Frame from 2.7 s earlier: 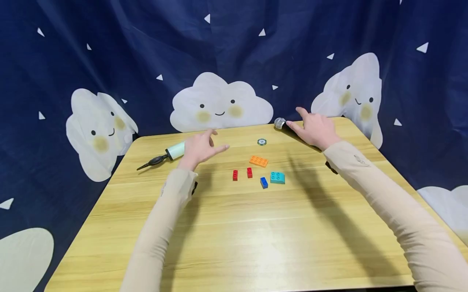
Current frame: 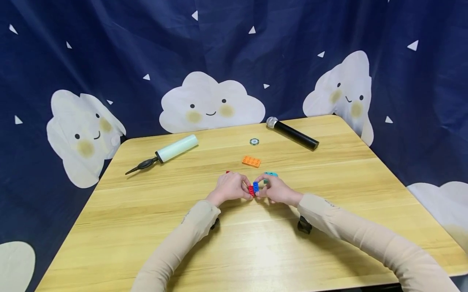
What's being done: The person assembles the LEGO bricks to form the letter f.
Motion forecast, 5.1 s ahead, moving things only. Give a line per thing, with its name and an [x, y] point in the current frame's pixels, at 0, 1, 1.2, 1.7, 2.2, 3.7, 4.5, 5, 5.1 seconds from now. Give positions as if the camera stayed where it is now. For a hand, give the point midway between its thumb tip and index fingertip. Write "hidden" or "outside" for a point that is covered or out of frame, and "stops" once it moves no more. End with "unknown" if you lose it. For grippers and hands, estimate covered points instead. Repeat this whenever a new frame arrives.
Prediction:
left hand: [250, 194] [250, 196] [250, 197] [249, 197] [250, 198] [246, 198] [239, 165] [245, 162] [246, 163]

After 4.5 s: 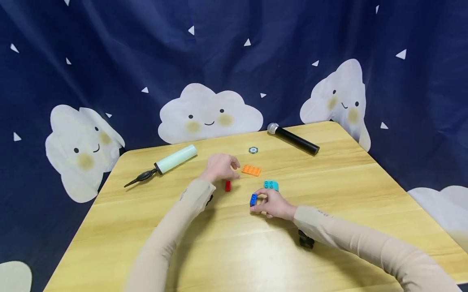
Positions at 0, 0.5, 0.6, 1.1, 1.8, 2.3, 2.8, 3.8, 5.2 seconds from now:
flat orange LEGO plate: [251, 170] [251, 170] [250, 170] [249, 173] [251, 182] [255, 198] stops
left hand: [238, 173] [244, 170] [245, 171] [243, 174] [243, 184] [246, 200] [250, 201] stops

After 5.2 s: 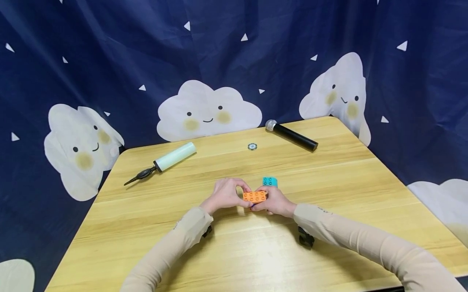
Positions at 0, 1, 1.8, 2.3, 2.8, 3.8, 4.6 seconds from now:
small red LEGO brick: [227, 185] [227, 185] [227, 183] [232, 179] [250, 192] stops
left hand: [250, 201] [225, 183] [227, 185] [232, 182] [250, 194] stops

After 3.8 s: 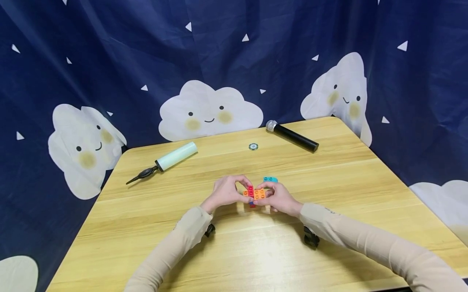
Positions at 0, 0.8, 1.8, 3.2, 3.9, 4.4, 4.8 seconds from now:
teal LEGO brick: [271, 180] [271, 180] [271, 180] [271, 183] [270, 182] [265, 171] [255, 177]
right hand: [254, 198] [253, 197] [252, 199] [264, 191] [270, 184] [265, 173] [254, 179]

